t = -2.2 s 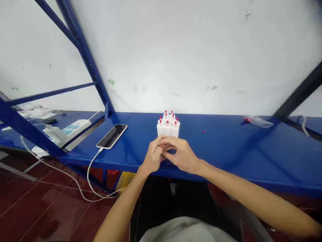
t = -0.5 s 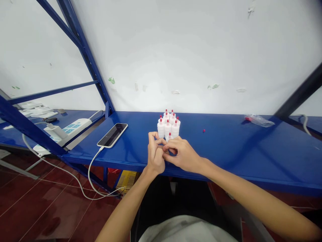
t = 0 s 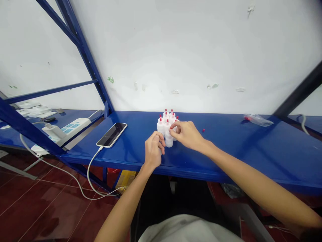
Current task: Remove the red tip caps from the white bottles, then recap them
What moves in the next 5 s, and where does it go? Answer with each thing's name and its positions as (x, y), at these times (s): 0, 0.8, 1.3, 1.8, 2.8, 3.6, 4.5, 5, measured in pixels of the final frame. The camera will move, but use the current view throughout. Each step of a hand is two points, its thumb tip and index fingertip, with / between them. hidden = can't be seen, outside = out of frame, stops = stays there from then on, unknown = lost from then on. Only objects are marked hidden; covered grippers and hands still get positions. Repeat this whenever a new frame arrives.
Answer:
white plastic bottle: (169, 139) (171, 136) (171, 136) (171, 136) (173, 134) (172, 135) (172, 142) (175, 147)
small red tip cap: (171, 130) (171, 130) (171, 130) (171, 130) (172, 123) (172, 125) (182, 140) (185, 146)
left hand: (158, 135)/(164, 141) (164, 137)/(166, 146) (169, 152)/(168, 153) (176, 156)/(166, 158) (174, 131)/(169, 127) (169, 141)/(168, 145) (183, 147)/(181, 141) (183, 150)/(183, 147)
right hand: (170, 131)/(170, 132) (190, 140)/(186, 141) (173, 149)/(171, 151) (177, 159)/(167, 147) (198, 123)/(209, 130) (196, 127)/(199, 133) (194, 129)/(196, 135) (190, 134)/(196, 137)

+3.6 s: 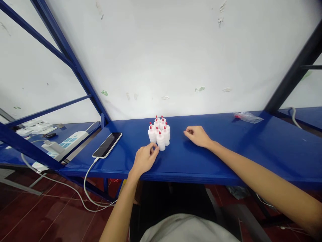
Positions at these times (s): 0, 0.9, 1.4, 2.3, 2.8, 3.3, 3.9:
white plastic bottle: (161, 142) (160, 149) (164, 154) (166, 154) (160, 154) (158, 155) (163, 157)
small red tip cap: (160, 132) (169, 147) (173, 152) hidden hidden (185, 135) hidden
left hand: (158, 148)/(158, 152) (170, 153)/(168, 148) (170, 156)/(171, 153) (169, 155)/(166, 152) (163, 153)/(161, 149) (167, 153)/(159, 161) (171, 158)/(162, 162)
right hand: (184, 132)/(188, 137) (182, 134)/(185, 139) (179, 139)/(185, 142) (169, 154)/(172, 153) (181, 131)/(187, 134) (183, 130)/(189, 134) (181, 133)/(181, 132)

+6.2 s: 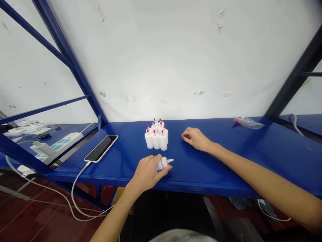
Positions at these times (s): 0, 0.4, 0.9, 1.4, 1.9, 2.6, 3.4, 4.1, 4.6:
white nozzle top: (167, 161) (167, 161) (166, 161) (195, 133) stops
white bottle with bare nozzle: hidden hidden hidden hidden hidden hidden hidden (197, 126) (192, 130)
left hand: (171, 166)/(160, 168) (170, 166)/(160, 169) (172, 168)/(160, 168) (171, 167)/(161, 168) (167, 163)/(164, 159) (166, 160)/(160, 165) (166, 161)/(161, 164) (168, 161)/(159, 169) (167, 164)/(161, 168)
right hand: (184, 137)/(181, 139) (183, 141)/(185, 141) (168, 159)/(176, 164) (190, 125)/(198, 134) (169, 162)/(168, 161) (187, 135)/(183, 135) (187, 140)/(184, 138) (200, 123)/(204, 128) (189, 129)/(193, 133)

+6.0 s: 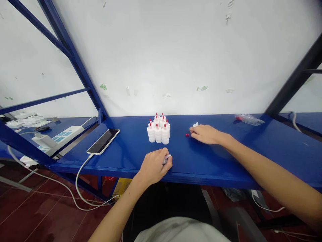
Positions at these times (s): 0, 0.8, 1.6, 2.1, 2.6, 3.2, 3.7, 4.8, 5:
white plastic bottle: (165, 160) (165, 154) (165, 152) (168, 155) (167, 157) (166, 158) (166, 158) (166, 154) (166, 153)
left hand: (170, 157)/(166, 161) (168, 157)/(168, 150) (168, 153)/(172, 148) (172, 158)/(170, 158) (170, 158)/(167, 160) (171, 156)/(166, 162) (172, 156)/(168, 161) (169, 153)/(171, 154) (169, 155)/(171, 150)
right hand: (192, 134)/(195, 137) (173, 147)/(177, 152) (182, 137)/(180, 139) (172, 156)/(174, 154) (174, 150)/(177, 150) (193, 132)/(189, 132) (192, 135)/(186, 132) (199, 116)/(200, 118) (188, 125)/(191, 129)

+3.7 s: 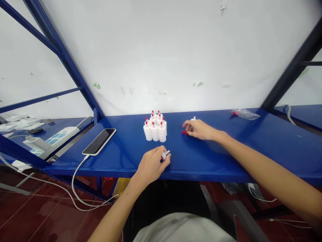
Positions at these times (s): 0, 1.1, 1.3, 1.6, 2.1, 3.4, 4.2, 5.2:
white plastic bottle: (162, 133) (162, 133) (162, 133) (162, 133) (162, 133) (162, 133) (162, 133) (165, 145)
small red tip cap: (162, 123) (162, 123) (162, 123) (162, 123) (162, 123) (162, 123) (162, 123) (163, 135)
left hand: (169, 154)/(165, 159) (166, 151)/(168, 152) (166, 153)/(167, 148) (170, 157)/(166, 160) (167, 157)/(165, 160) (169, 154)/(162, 162) (171, 155)/(169, 144) (168, 142)/(162, 140)
right hand: (189, 132)/(183, 129) (195, 113)/(196, 114) (185, 122)/(188, 126) (167, 153)/(170, 155) (167, 155)/(168, 153) (189, 134)/(193, 136) (171, 140)/(176, 146) (192, 121)/(196, 124)

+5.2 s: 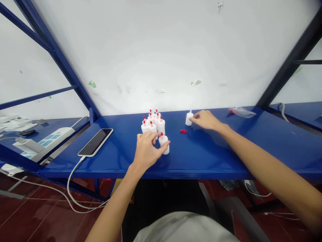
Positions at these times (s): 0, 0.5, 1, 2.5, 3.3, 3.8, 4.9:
white plastic bottle: (164, 144) (168, 150) (164, 150) (162, 151) (166, 151) (165, 151) (162, 152)
small red tip cap: (162, 134) (177, 147) (172, 144) hidden hidden hidden hidden
left hand: (167, 141)/(161, 139) (174, 156)/(177, 149) (167, 153)/(168, 146) (166, 150)/(162, 145) (170, 152)/(166, 149) (171, 152)/(167, 148) (170, 151)/(165, 150)
right hand: (191, 119)/(194, 123) (177, 130)/(181, 135) (178, 156)/(178, 148) (190, 118)/(189, 118) (188, 130)/(186, 131) (177, 136)/(179, 139) (198, 117)/(199, 123)

